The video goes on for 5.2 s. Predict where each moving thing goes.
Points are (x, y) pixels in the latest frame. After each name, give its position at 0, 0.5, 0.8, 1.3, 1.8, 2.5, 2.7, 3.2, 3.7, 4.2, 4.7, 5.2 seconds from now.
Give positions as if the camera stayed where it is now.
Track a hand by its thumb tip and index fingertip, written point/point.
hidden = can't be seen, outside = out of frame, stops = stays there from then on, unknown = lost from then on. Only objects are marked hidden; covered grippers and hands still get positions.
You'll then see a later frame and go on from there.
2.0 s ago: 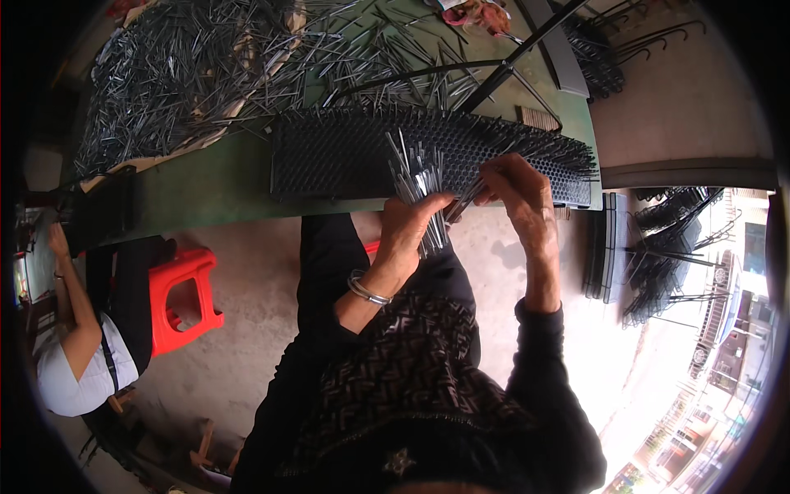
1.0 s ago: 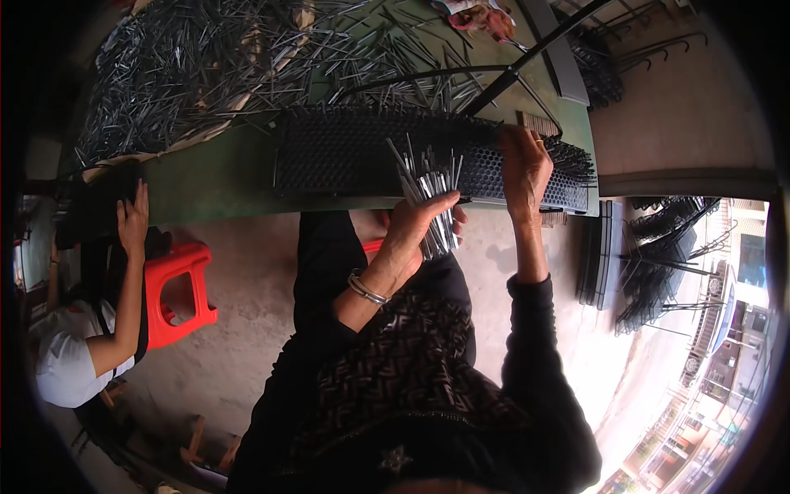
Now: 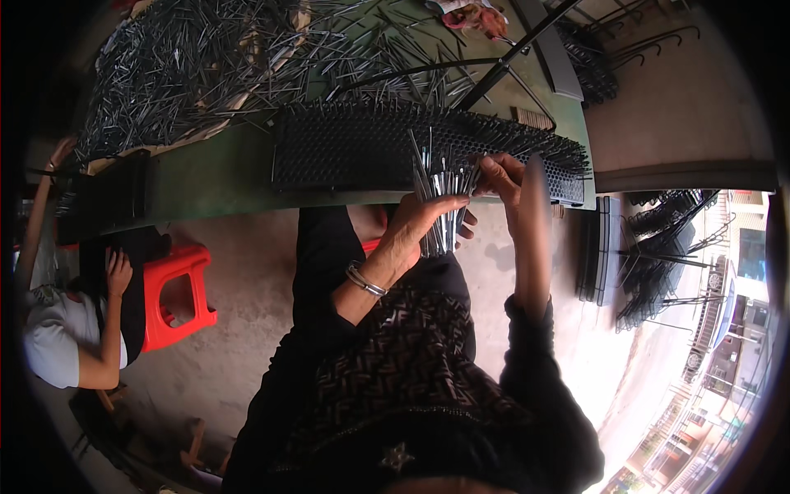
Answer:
bundle of thin metal rods: (439, 200) (437, 201) (437, 202) (439, 199) (436, 198) (438, 199) (439, 200) (441, 201) (443, 203) (448, 207) (459, 212) (449, 209)
left hand: (464, 197)/(469, 200) (462, 198)/(462, 201) (466, 202)/(463, 206) (466, 205)/(462, 209) (461, 200)/(461, 205) (464, 199)/(460, 204) (464, 199)/(461, 206) (466, 200)/(463, 206) (467, 202)/(466, 206) (474, 209)/(468, 217) (481, 223)/(475, 227) (471, 216)/(468, 219)
right hand: (485, 161)/(474, 162) (481, 167)/(476, 162) (488, 162)/(480, 157) (509, 159)/(504, 156) (535, 136)/(532, 132) (526, 133)/(521, 130) (523, 133)/(520, 129) (507, 141)/(510, 127) (530, 161)/(529, 156) (536, 139)/(534, 133) (486, 154)/(481, 143) (515, 115)/(513, 113)

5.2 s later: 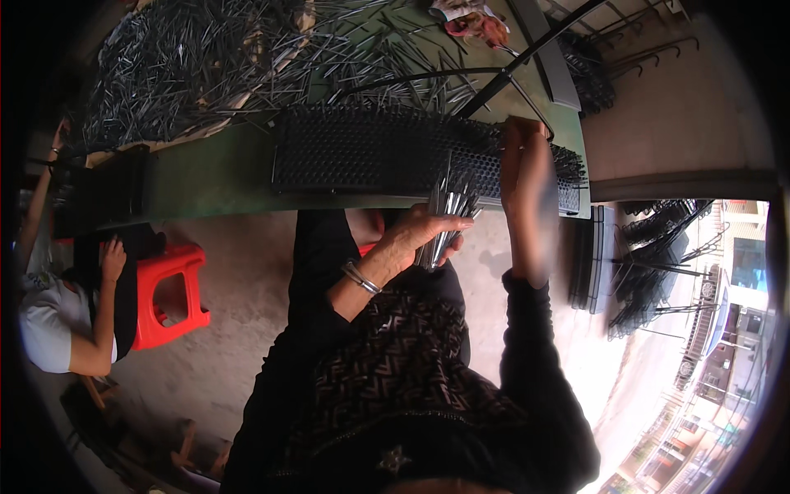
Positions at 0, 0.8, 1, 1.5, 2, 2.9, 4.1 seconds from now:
right hand: (514, 124)/(513, 122) (472, 137)/(476, 124) (481, 154)/(471, 149) (497, 121)/(499, 119) (462, 172)/(458, 162) (491, 136)/(491, 126) (514, 131)/(515, 127)

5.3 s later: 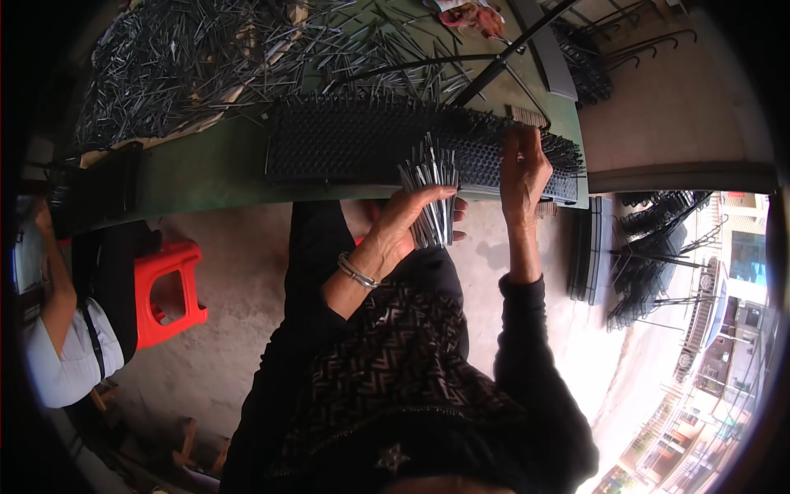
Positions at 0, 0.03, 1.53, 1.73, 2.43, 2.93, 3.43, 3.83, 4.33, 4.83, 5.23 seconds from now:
bundle of thin metal rods: (431, 198) (431, 197) (437, 198) (436, 198) (435, 196) (437, 196) (435, 197) (439, 195) (443, 195) (448, 203) (441, 199)
left hand: (452, 189)/(456, 194) (452, 188)/(457, 194) (458, 188)/(466, 190) (458, 190)/(463, 190) (455, 188)/(457, 191) (458, 188)/(457, 190) (460, 189)/(463, 189) (458, 184)/(463, 188) (463, 187)/(465, 193) (473, 197)/(472, 200) (468, 194)/(467, 195)
right hand: (516, 135)/(513, 132) (513, 135)/(510, 132) (518, 138)/(514, 138) (516, 136)/(514, 136) (493, 135)/(492, 128) (488, 140)/(494, 126) (497, 160)/(493, 157) (521, 134)/(517, 129) (504, 142)/(503, 131) (486, 179)/(481, 178) (520, 161)/(516, 159)

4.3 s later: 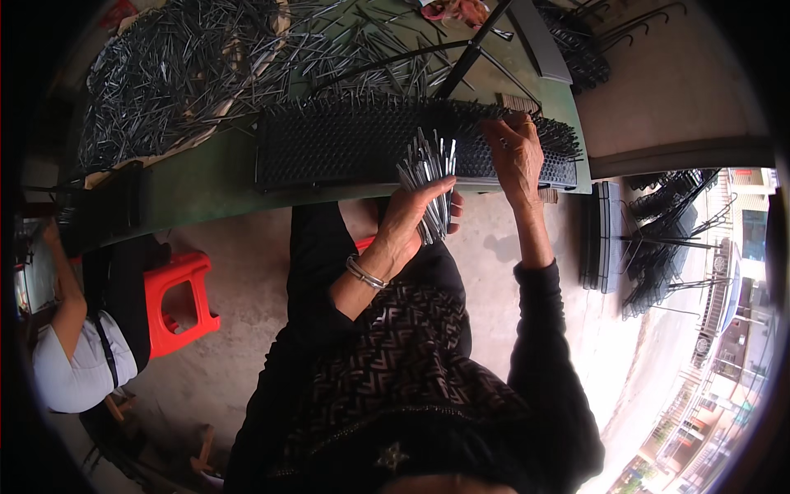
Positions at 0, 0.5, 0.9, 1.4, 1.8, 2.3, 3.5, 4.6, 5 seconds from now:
bundle of thin metal rods: (431, 189) (436, 197) (430, 193) (434, 192) (439, 192) (448, 200) (450, 196) (456, 201) (461, 201)
left hand: (450, 179)/(453, 185) (461, 188)/(462, 192) (456, 186)/(457, 187) (453, 182)/(461, 186) (462, 183)/(464, 187) (476, 197)/(475, 195) (474, 189)/(473, 198) (485, 196)/(481, 197) (487, 195)/(484, 199)
right hand: (491, 130)/(490, 119) (472, 169)/(469, 169) (507, 148)/(503, 146) (508, 128)/(502, 122) (502, 134)/(507, 119) (481, 176)/(479, 174) (514, 134)/(513, 124) (552, 145)/(549, 144) (542, 134)/(539, 131)

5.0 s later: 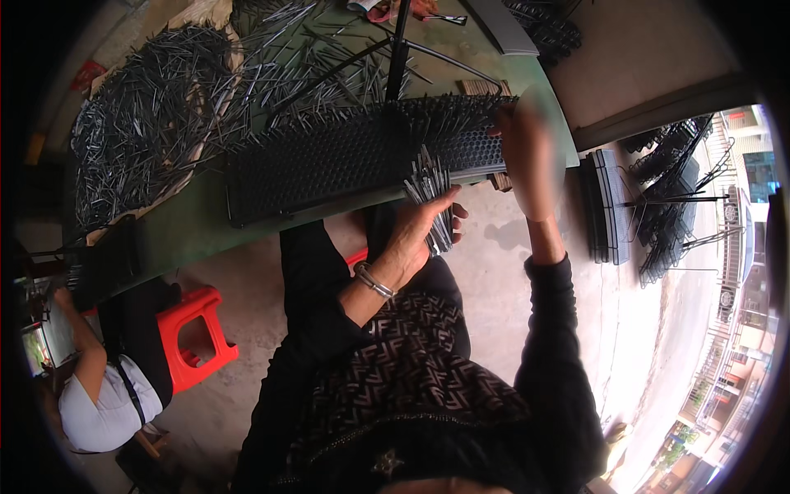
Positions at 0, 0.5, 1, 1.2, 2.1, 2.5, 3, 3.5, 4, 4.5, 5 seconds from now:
bundle of thin metal rods: (432, 200) (435, 199) (438, 201) (440, 200) (436, 199) (439, 199) (440, 198) (437, 197) (442, 199) (451, 198) (452, 199)
left hand: (458, 189)/(457, 194) (460, 185)/(459, 189) (463, 191)/(466, 197) (464, 193)/(467, 198) (456, 184)/(462, 187) (458, 186)/(461, 192) (460, 188)/(461, 193) (460, 188)/(459, 192) (466, 191)/(469, 191) (474, 190)/(474, 195) (476, 192)/(475, 195)
right hand: (506, 114)/(503, 111) (484, 118)/(481, 105) (467, 174)/(462, 175) (472, 174)/(466, 174) (526, 104)/(520, 102) (520, 107)/(516, 100) (515, 112)/(509, 105) (506, 112)/(502, 102) (509, 146)/(507, 147) (528, 109)/(528, 109) (490, 159)/(488, 161)

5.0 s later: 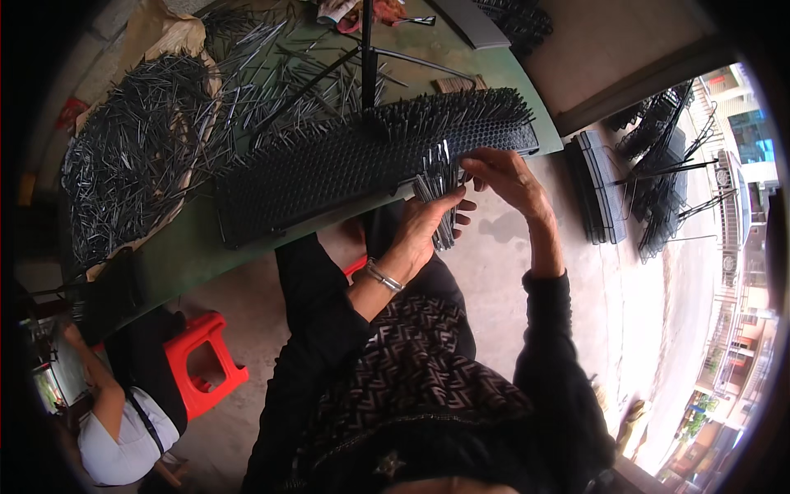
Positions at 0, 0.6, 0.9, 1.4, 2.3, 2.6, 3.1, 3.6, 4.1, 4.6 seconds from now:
left hand: (463, 188)/(463, 192) (456, 178)/(459, 181) (450, 175)/(454, 180) (451, 184)/(455, 186) (457, 179)/(459, 184) (468, 189)/(468, 193) (464, 186)/(467, 190) (464, 187)/(468, 193) (469, 188)/(471, 192) (475, 188)/(476, 192)
right hand: (473, 154)/(471, 157) (485, 144)/(481, 146) (498, 109)/(493, 109) (488, 101)/(483, 101) (473, 114)/(472, 103) (460, 149)/(457, 147) (510, 102)/(503, 104) (507, 97)/(503, 99) (487, 111)/(484, 104) (481, 118)/(477, 106)

